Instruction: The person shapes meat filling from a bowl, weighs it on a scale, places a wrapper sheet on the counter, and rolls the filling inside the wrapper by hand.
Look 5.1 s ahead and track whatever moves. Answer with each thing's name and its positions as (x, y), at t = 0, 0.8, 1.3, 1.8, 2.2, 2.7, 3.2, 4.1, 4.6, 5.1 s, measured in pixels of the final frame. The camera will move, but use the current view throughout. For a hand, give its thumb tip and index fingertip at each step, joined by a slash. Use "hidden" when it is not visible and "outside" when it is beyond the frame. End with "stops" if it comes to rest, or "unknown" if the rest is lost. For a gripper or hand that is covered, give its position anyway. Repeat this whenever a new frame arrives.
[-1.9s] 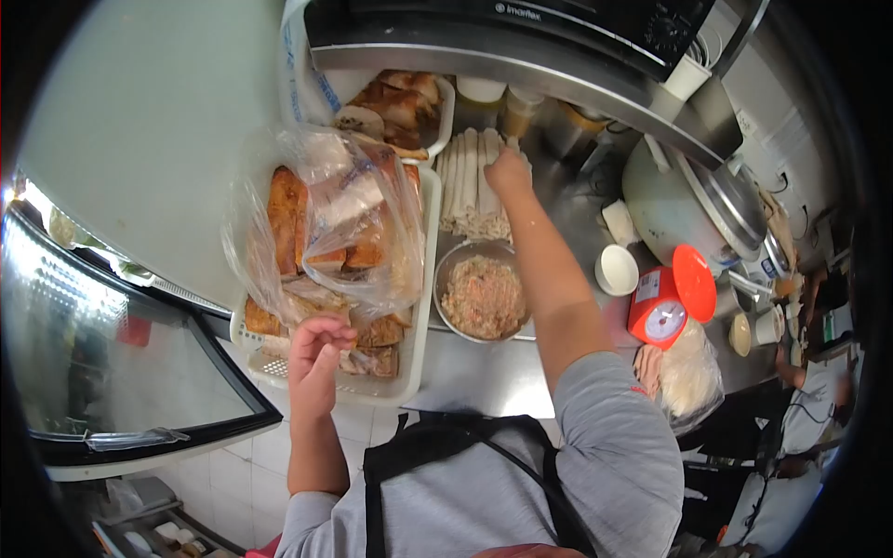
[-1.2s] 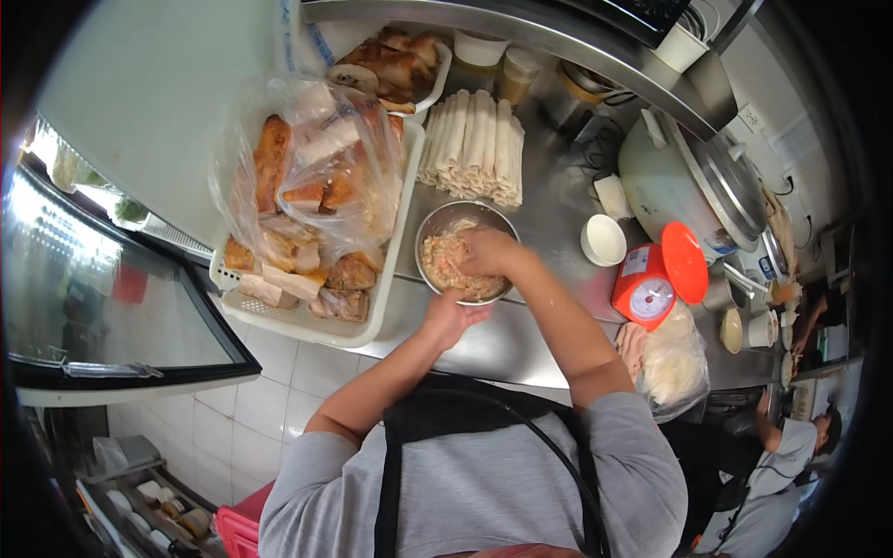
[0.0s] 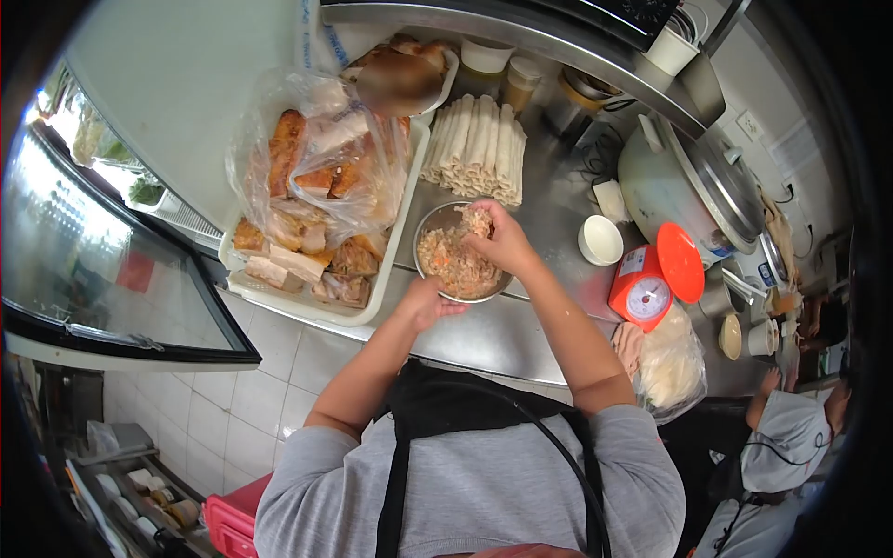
metal bowl of meat filling: (463, 251) (476, 248) (470, 246) (478, 241) (480, 241) (491, 240) (478, 243) stops
portion of meat filling: hidden hidden hidden hidden hidden hidden (521, 244) (537, 252) (561, 260) (692, 268)
left hand: (445, 284)/(455, 274) (459, 285)/(448, 255) (451, 275)/(456, 269) (449, 263)/(466, 267) (465, 269)/(458, 253) (473, 256)/(460, 250) (451, 253)/(450, 258) (521, 238)/(519, 232) (504, 225)/(501, 218) (485, 230)/(485, 228)
right hand: (470, 241)/(472, 213) (476, 289)/(456, 275) (507, 238)/(502, 226) (458, 271)/(455, 269) (501, 265)/(495, 243) (480, 284)/(477, 273) (520, 243)/(510, 228) (521, 265)/(529, 229) (560, 239)/(551, 227) (691, 264)/(693, 246)

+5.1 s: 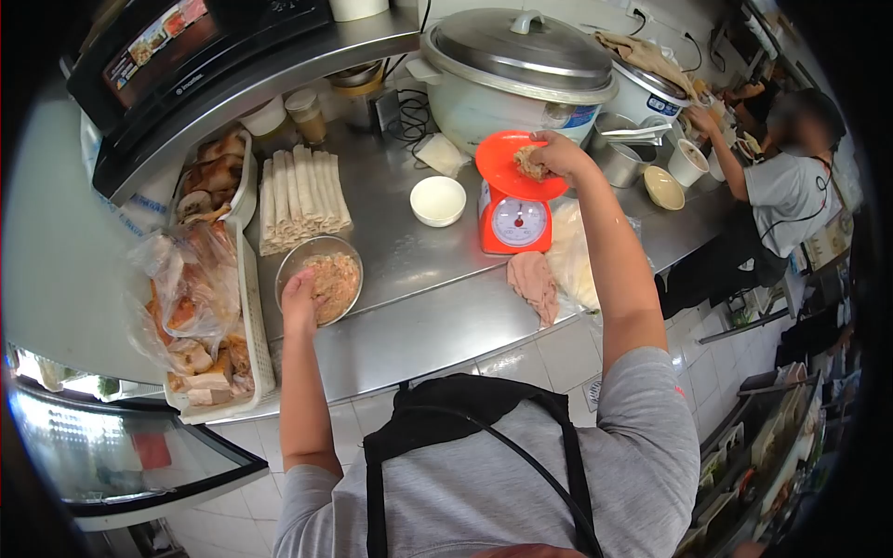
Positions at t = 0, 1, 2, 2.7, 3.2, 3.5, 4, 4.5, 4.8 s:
clear plastic bag of wrappers: (575, 259) (575, 259) (575, 259) (575, 259) (575, 259) (575, 259) (593, 270) (583, 270) (596, 266)
left hand: (308, 272)/(313, 269) (370, 247)/(368, 235) (357, 234)/(363, 231) (304, 269)/(306, 259) (318, 269)/(318, 259) (350, 273)/(339, 258) (610, 303)/(620, 292) (603, 262)/(598, 265) (629, 241)/(626, 245)
right hand: (531, 159)/(528, 138) (491, 208)/(486, 183) (507, 157)/(507, 155) (533, 143)/(534, 140) (565, 145)/(561, 145) (615, 259)/(614, 259) (610, 312)/(618, 291) (618, 307)/(621, 292) (613, 293)/(625, 274)

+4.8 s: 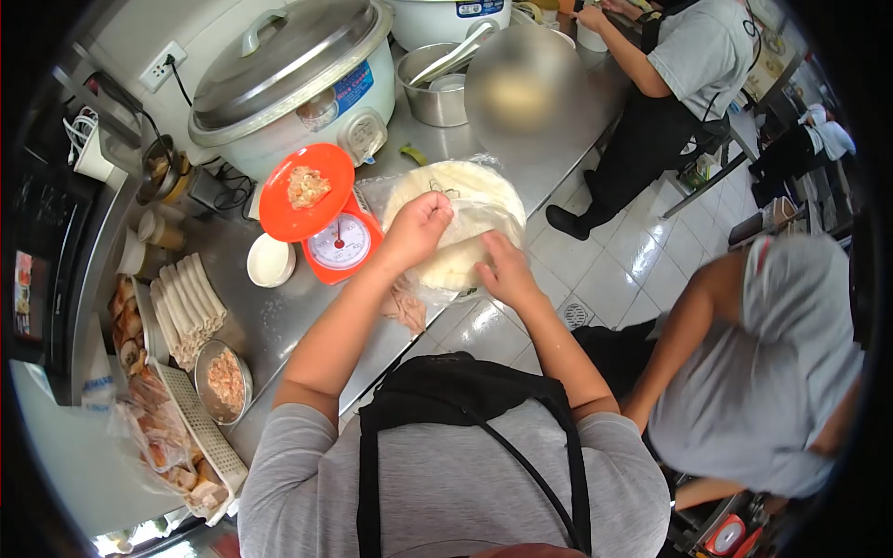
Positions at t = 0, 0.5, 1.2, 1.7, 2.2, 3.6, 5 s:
portion of meat filling: (307, 187) (307, 187) (307, 187) (307, 187) (299, 184) (304, 405) (327, 382)
round wrapper sheet: (455, 262) (408, 268) (320, 353) (324, 365) stops
left hand: (449, 211)/(450, 215) (372, 223)/(372, 219) (285, 402)/(278, 396) (275, 412)/(268, 409) (276, 393)/(268, 388) (261, 419)/(287, 400) (331, 401)/(314, 378)
right hand: (477, 266)/(483, 237) (463, 247)/(467, 238) (350, 383)/(335, 383) (298, 354)/(291, 345) (303, 198)/(295, 165) (312, 406)/(290, 397) (331, 385)/(317, 376)

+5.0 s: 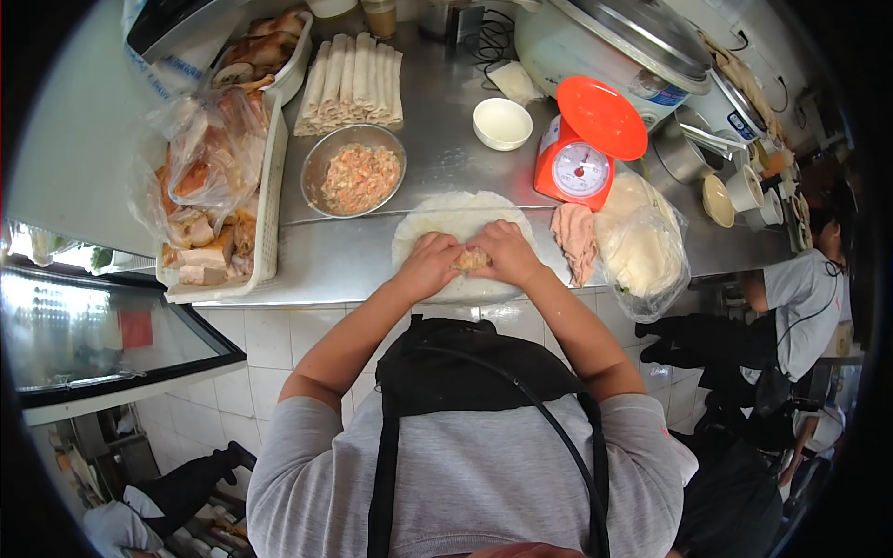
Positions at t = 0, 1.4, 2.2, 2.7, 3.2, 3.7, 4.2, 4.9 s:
portion of meat filling: (472, 259) (475, 261) (476, 260) (482, 257) (490, 259) (487, 257) (494, 256) (496, 257)
left hand: (456, 278)/(463, 246) (466, 268)/(471, 247) (463, 274)/(466, 247) (473, 271)/(477, 250) (474, 269)/(481, 245) (480, 268)/(482, 244) (490, 268)/(494, 245) (492, 266)/(496, 242)
right hand: (474, 265)/(471, 247) (473, 269)/(475, 251) (478, 271)/(478, 251) (484, 269)/(488, 252) (487, 265)/(490, 246) (485, 277)/(485, 249) (499, 266)/(501, 250) (501, 270)/(500, 251)

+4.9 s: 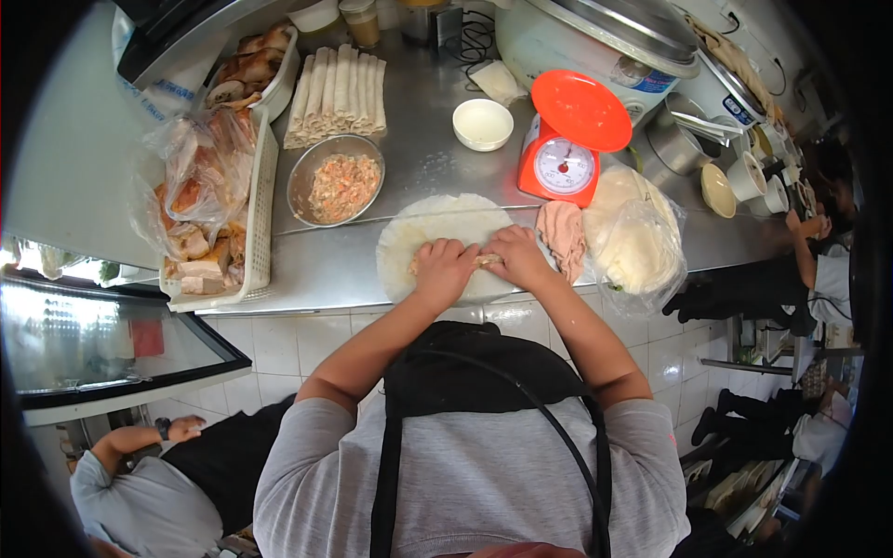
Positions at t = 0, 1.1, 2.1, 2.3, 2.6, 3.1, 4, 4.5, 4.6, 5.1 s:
portion of meat filling: (479, 259) (486, 254) (479, 259) (458, 261) (441, 263) (432, 265) (425, 263) (419, 264) stops
left hand: (475, 269)/(478, 244) (487, 266)/(490, 245) (462, 273)/(461, 254) (443, 273)/(439, 248) (436, 276)/(433, 251) (424, 277)/(425, 259) (413, 278)/(414, 254) (404, 278)/(403, 254) (398, 277)/(396, 254) (396, 277)/(394, 255)
right hand: (486, 272)/(484, 253) (499, 268)/(495, 246) (506, 269)/(500, 250) (479, 274)/(471, 250) (451, 270)/(445, 254) (442, 272)/(439, 259) (429, 277)/(424, 261) (421, 274)/(413, 258) (418, 274)/(412, 260) (409, 277)/(406, 258)

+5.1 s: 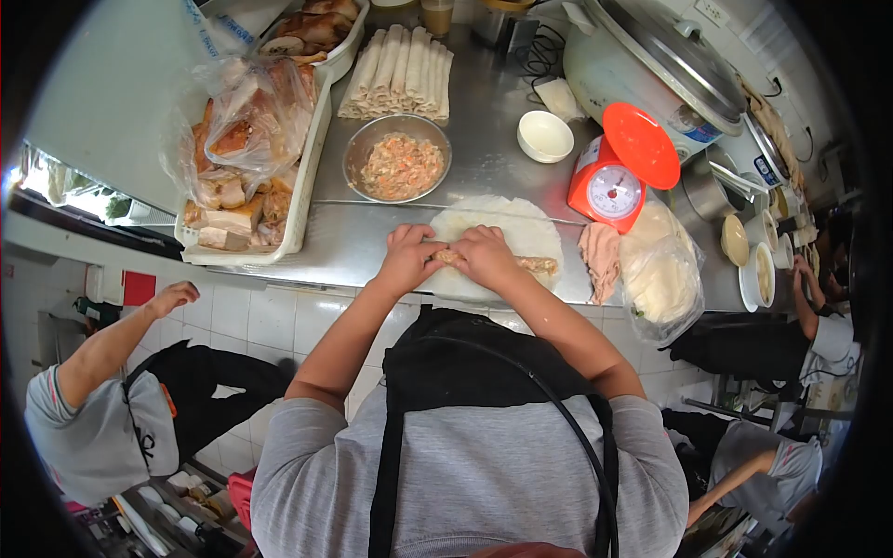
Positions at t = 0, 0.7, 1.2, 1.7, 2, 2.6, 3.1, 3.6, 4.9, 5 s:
portion of meat filling: (460, 258) (469, 258) (493, 261) (503, 261) (508, 259) (497, 261) (497, 261) hidden hidden hidden
left hand: (440, 267)/(444, 245) (435, 267)/(441, 244) (480, 273)/(486, 250) (493, 273)/(497, 251) (478, 289)/(478, 257) (447, 301)/(459, 281) (456, 302)/(471, 290) (474, 240)/(467, 236) (479, 219)/(463, 211) (478, 220)/(465, 209)
right hand: (454, 270)/(454, 250) (475, 265)/(477, 254) (498, 278)/(498, 258) (515, 270)/(516, 258) (543, 273)/(541, 259) (557, 257)/(560, 248) (555, 302)/(550, 284) (542, 251)/(542, 246) (474, 268)/(474, 251) (474, 270)/(474, 253)

